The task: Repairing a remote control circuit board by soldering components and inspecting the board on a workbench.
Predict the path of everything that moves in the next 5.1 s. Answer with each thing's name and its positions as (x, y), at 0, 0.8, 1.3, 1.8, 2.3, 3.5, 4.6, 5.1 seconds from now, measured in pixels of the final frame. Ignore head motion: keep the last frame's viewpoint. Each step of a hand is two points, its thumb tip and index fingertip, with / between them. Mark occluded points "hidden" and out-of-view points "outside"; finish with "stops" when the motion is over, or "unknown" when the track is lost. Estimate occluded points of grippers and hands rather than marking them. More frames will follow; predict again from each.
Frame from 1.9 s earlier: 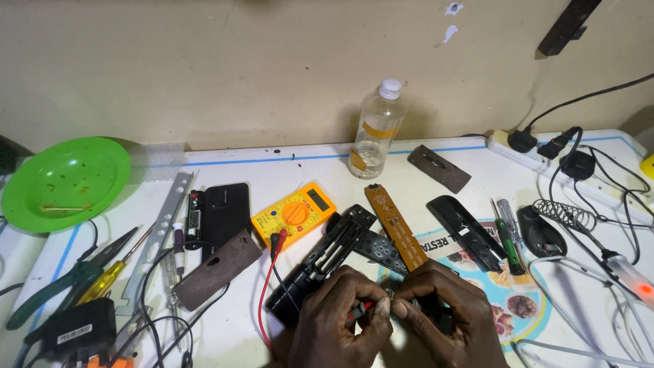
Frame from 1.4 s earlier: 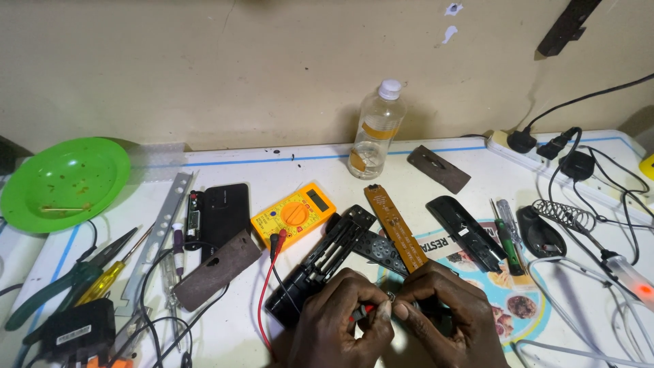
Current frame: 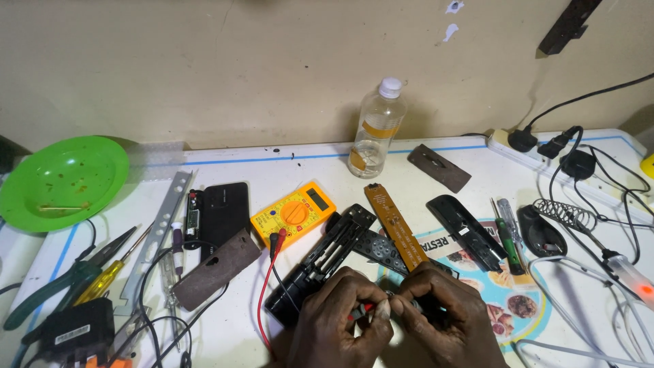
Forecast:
red and grey multimeter probe: (358, 313) hidden hidden hidden hidden hidden (351, 334) (351, 334)
tiny electronic component with wire legs: (389, 294) (393, 283) (390, 283) (395, 282) (394, 284) (381, 271) (394, 285) (394, 283)
left hand: (384, 304)/(378, 305) (388, 290)/(384, 292) (385, 288)/(386, 269) (387, 296)/(391, 285) (389, 298)/(391, 287) (376, 275)/(378, 271) (387, 291)/(392, 288) (386, 290)/(391, 285)
right hand: (395, 299)/(401, 307) (402, 283)/(395, 284) (399, 284)/(396, 283) (403, 287)/(400, 284) (401, 286)/(398, 285) (423, 276)/(407, 260) (399, 290)/(403, 288) (398, 291)/(402, 287)

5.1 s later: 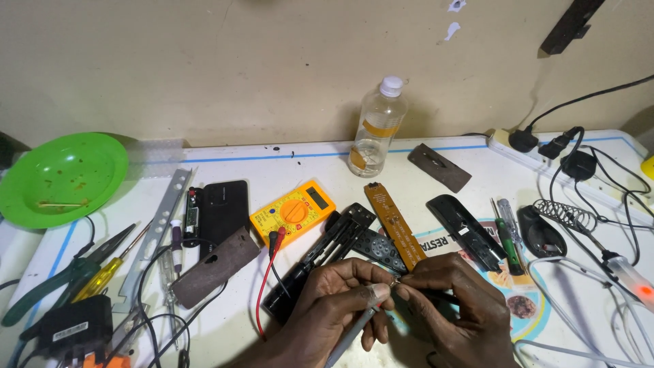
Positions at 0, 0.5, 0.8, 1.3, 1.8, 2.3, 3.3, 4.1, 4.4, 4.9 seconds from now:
red and grey multimeter probe: (352, 332) (353, 334) (353, 334) (354, 334) (357, 334) (355, 334) hidden hidden outside outside
left hand: (387, 289)/(392, 284) (389, 292)/(395, 289) (391, 294)/(392, 290) (392, 298)/(392, 294) (391, 297)/(392, 295) (390, 298)/(390, 296) (380, 285)/(384, 281) (413, 357)/(424, 345) (404, 323)/(407, 317) (388, 299)/(394, 294)
right hand: (399, 290)/(403, 286) (406, 290)/(407, 288) (404, 293)/(407, 288) (404, 295)/(408, 294) (404, 296)/(407, 295) (403, 295)/(406, 296) (425, 273)/(418, 270) (406, 295)/(395, 294) (404, 286)/(396, 289) (406, 301)/(394, 293)

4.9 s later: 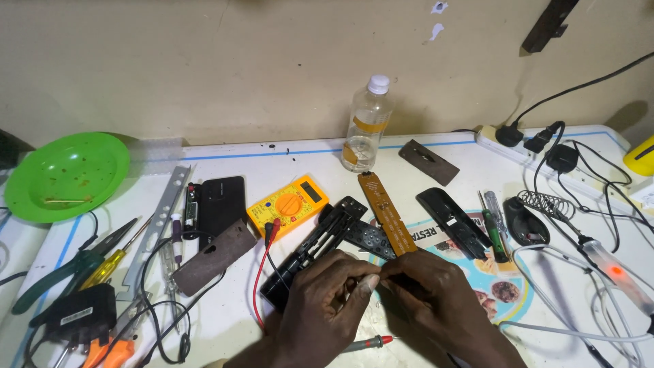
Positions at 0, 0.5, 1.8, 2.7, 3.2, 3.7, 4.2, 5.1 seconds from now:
green and brown remote circuit board: (388, 216) (388, 216) (389, 233) (360, 190) (351, 174) (350, 188) (346, 189) (332, 188)
soldering iron with red light: (603, 259) (603, 259) (603, 259) (603, 259) (575, 258) (551, 257) (531, 256) (503, 251)
left hand: (373, 278)/(379, 274) (363, 267)/(366, 263) (348, 228)/(351, 211) (341, 223)/(347, 182) (368, 209)/(353, 198) (363, 218)/(358, 195) (363, 221)/(346, 216) (345, 206)/(323, 213)
right hand: (394, 284)/(382, 278) (396, 265)/(392, 244) (459, 244)/(456, 225) (503, 237)/(511, 230) unknown

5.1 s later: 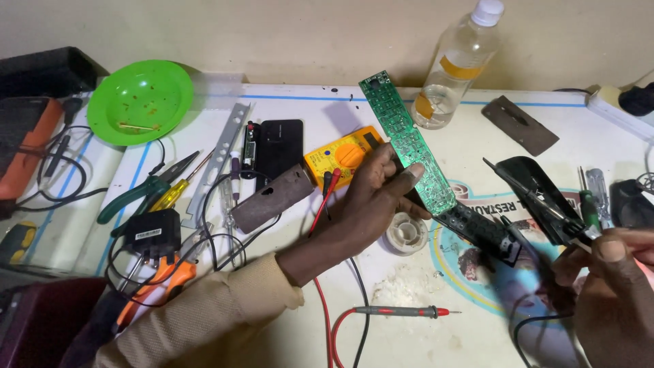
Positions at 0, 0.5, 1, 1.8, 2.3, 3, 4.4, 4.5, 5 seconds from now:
green and brown remote circuit board: (408, 144) (403, 143) (403, 143) (404, 132) stops
soldering iron with red light: (603, 245) (580, 241) (578, 251) (572, 281) (568, 281) (567, 282) (564, 272) (562, 273) (558, 271)
left hand: (421, 167)/(392, 172) (416, 163)/(388, 173) stops
right hand: (611, 245)/(608, 237) (589, 260)/(568, 276) unknown

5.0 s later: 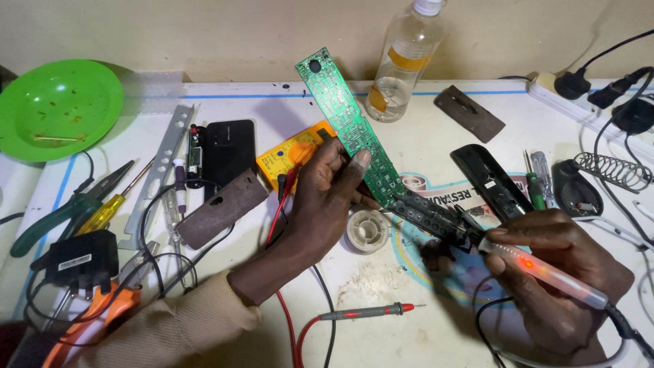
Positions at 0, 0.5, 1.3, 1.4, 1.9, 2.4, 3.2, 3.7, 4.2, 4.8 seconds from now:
green and brown remote circuit board: (350, 128) (353, 127) (343, 136) (351, 125) (381, 102) (382, 127) (448, 147) (452, 148) (450, 129) (429, 104)
soldering iron with red light: (510, 255) (517, 258) (522, 254) (568, 242) (606, 220) (574, 196) (545, 165) (537, 161) (629, 207) (629, 224)
left hand: (367, 155)/(349, 173) (368, 155)/(352, 173) (366, 139)/(374, 125) (366, 122)/(375, 108) (382, 91)/(383, 117) (390, 100)/(401, 113) (491, 118)/(459, 140) (494, 116)/(457, 138) (454, 105)/(447, 129) (433, 82)/(439, 112)
right hand: (493, 256)/(503, 240) (503, 253)/(515, 238) (509, 252)/(521, 234) (547, 245)/(566, 226) (586, 217)/(594, 201) (560, 180)/(567, 181) (529, 161)/(531, 159) (532, 157)/(524, 154) (646, 201)/(640, 200) outside/(634, 199)

